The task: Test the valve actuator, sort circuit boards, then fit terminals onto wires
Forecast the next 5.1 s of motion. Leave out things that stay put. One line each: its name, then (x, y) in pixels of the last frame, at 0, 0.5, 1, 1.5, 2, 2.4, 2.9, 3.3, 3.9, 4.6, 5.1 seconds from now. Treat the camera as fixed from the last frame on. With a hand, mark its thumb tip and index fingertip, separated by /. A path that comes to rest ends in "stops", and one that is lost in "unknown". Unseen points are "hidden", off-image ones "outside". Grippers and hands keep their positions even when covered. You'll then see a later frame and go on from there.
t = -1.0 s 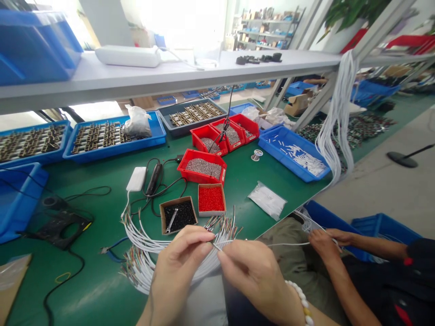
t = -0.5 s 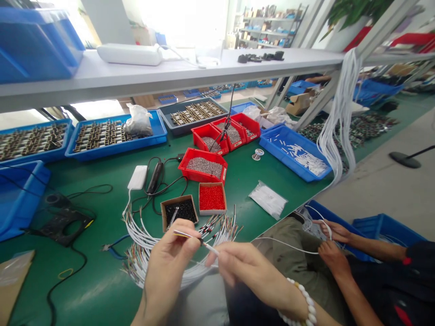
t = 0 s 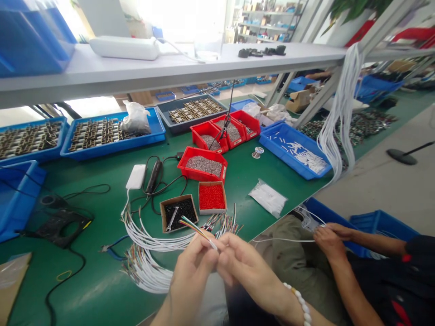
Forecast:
white multi-core cable: (213, 245) (233, 265) (237, 252) (226, 233) (220, 240) (221, 247) (207, 239) (207, 248) (211, 236) (183, 243) (166, 244)
small black sleeve: hidden hidden hidden hidden hidden hidden (213, 246) (210, 253) (216, 246) (215, 225) hidden
small red ring: hidden hidden hidden (214, 223) (212, 237) (218, 243) (193, 233) (199, 241) (213, 242) (218, 222) hidden
left hand: (216, 245)/(222, 248) (219, 199)/(216, 194) (214, 200)/(212, 195) (215, 212)/(214, 214) (213, 235)/(211, 234) (215, 243)/(214, 239) (190, 231)/(191, 233) (199, 238)/(200, 243) (205, 240)/(207, 241) (158, 249)/(163, 251) (197, 238)/(195, 231)
right hand: (221, 249)/(216, 254) (241, 229)/(232, 229) (238, 222)/(226, 217) (229, 234)/(240, 258) (219, 243)/(231, 268) (218, 247)/(235, 272) (217, 246)/(208, 262) (213, 249)/(205, 270) (214, 248)/(207, 249) (214, 218)/(214, 222) (224, 232)/(224, 233)

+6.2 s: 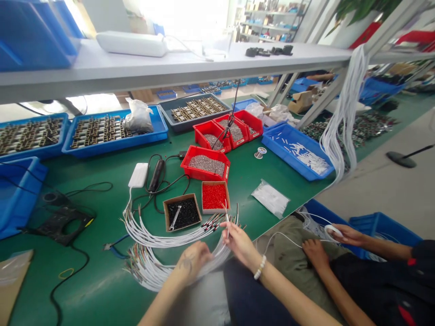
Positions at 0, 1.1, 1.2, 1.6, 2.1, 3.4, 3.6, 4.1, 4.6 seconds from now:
white multi-core cable: (225, 244) (221, 240) (222, 242) (227, 245) (238, 238) (234, 269) (236, 267) (235, 245) (230, 231)
small red ring: hidden hidden hidden hidden hidden hidden hidden (215, 202) (215, 239)
left hand: (209, 249)/(205, 251) (215, 234)/(220, 231) (214, 234)/(221, 233) (216, 239)/(220, 238) (220, 238)/(218, 239) (212, 196)/(213, 197) (225, 197)/(223, 193) (218, 196)/(218, 199) (213, 239)/(212, 234)
right hand: (226, 221)/(220, 226) (222, 242)/(218, 262) (223, 246)/(221, 270) (227, 251)/(226, 273) (225, 255)/(243, 281) (235, 232)/(228, 239) (240, 236)/(232, 236) (242, 223)/(230, 222) (226, 241)/(229, 259)

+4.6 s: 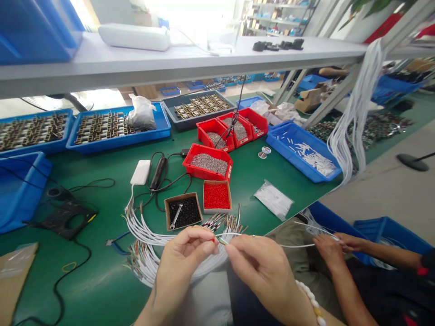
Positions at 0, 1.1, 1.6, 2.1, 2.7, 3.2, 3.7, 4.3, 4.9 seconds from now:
white multi-core cable: (231, 235) (234, 241) (230, 245) (221, 267) (214, 260) (213, 247) (242, 241) (184, 239) hidden
white multi-core cable: hidden hidden hidden hidden hidden hidden hidden (236, 232) (240, 256)
small black sleeve: hidden hidden hidden (222, 250) (217, 263) (221, 261) (269, 198) hidden hidden
small red ring: (215, 242) (218, 249) (215, 246) (211, 243) (214, 247) (216, 251) (271, 192) hidden hidden
left hand: (213, 242)/(212, 237) (217, 250)/(216, 248) (227, 262)/(227, 266) (207, 241)/(206, 244) (213, 248)/(211, 259) (210, 251)/(212, 259) (224, 266)/(232, 260) (188, 237)/(187, 234) (196, 208)/(194, 205)
right hand: (227, 245)/(229, 264) (227, 257)/(239, 283) (235, 247)/(216, 256) (225, 250)/(221, 262) (219, 266)/(216, 276) (222, 266)/(217, 251) (266, 200)/(256, 198) (236, 215)/(237, 215) (251, 215)/(236, 216)

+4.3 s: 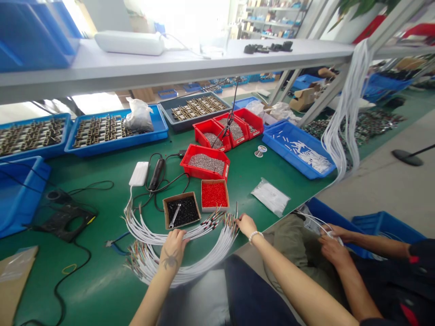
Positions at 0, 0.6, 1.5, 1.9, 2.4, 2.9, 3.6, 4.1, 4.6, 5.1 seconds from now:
white multi-core cable: (235, 230) (237, 251) (217, 241) (215, 246) (207, 269) (214, 248) (215, 245) (219, 244) (204, 239) (230, 260)
small black sleeve: hidden hidden (210, 231) (209, 235) (205, 237) (207, 238) (212, 242) (211, 243) (210, 244) hidden
left hand: (187, 236)/(186, 233) (195, 207)/(193, 204) (208, 233)/(208, 227) (206, 236)/(207, 227) (204, 238)/(209, 225) (205, 239)/(207, 234) (210, 243)/(208, 239) (223, 258)/(224, 261) (212, 241)/(213, 243) unknown
right hand: (234, 213)/(236, 213) (247, 210)/(233, 212) (214, 250)/(228, 274) (213, 254)/(228, 283) (218, 247)/(213, 276) (217, 249)/(219, 270) (216, 248)/(234, 272) (228, 246)/(208, 225) (213, 246)/(214, 263) (237, 217)/(233, 232)

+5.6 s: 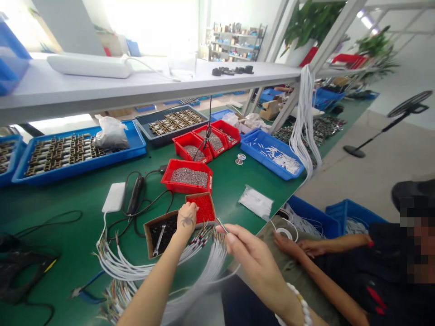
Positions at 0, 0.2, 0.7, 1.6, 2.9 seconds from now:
white multi-core cable: (228, 276) (225, 278) (210, 252) (210, 265) (202, 266)
small red ring: hidden (198, 209) (200, 254) (199, 259) (192, 266)
left hand: (202, 207)/(199, 204) (200, 204)/(199, 206) (196, 251)/(201, 247) (201, 258)/(202, 266) (196, 264)/(202, 264)
right hand: (227, 233)/(215, 230) (221, 238)/(210, 238) (208, 260)/(214, 282) (213, 258)/(194, 252) (200, 272)/(201, 288)

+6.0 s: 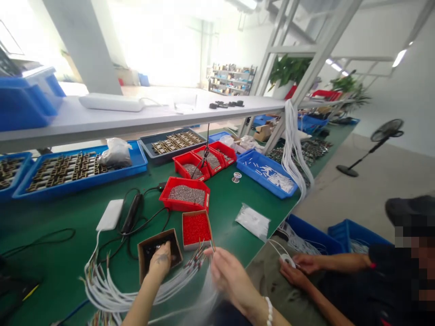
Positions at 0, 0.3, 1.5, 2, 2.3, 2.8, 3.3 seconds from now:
white multi-core cable: (213, 252) (213, 255) (199, 290) (190, 287) (202, 318) (220, 304) (214, 302)
left hand: (175, 251)/(174, 245) (177, 249)/(176, 244) (197, 293)/(197, 287) (191, 286)/(193, 292) (183, 239)/(186, 241) (198, 234)/(195, 228) (197, 223)/(196, 223)
right hand: (215, 251)/(205, 253) (216, 256)/(204, 261) (201, 285)/(208, 320) (194, 294)/outside (206, 263)/(199, 270) (223, 254)/(211, 254) (215, 259)/(209, 276)

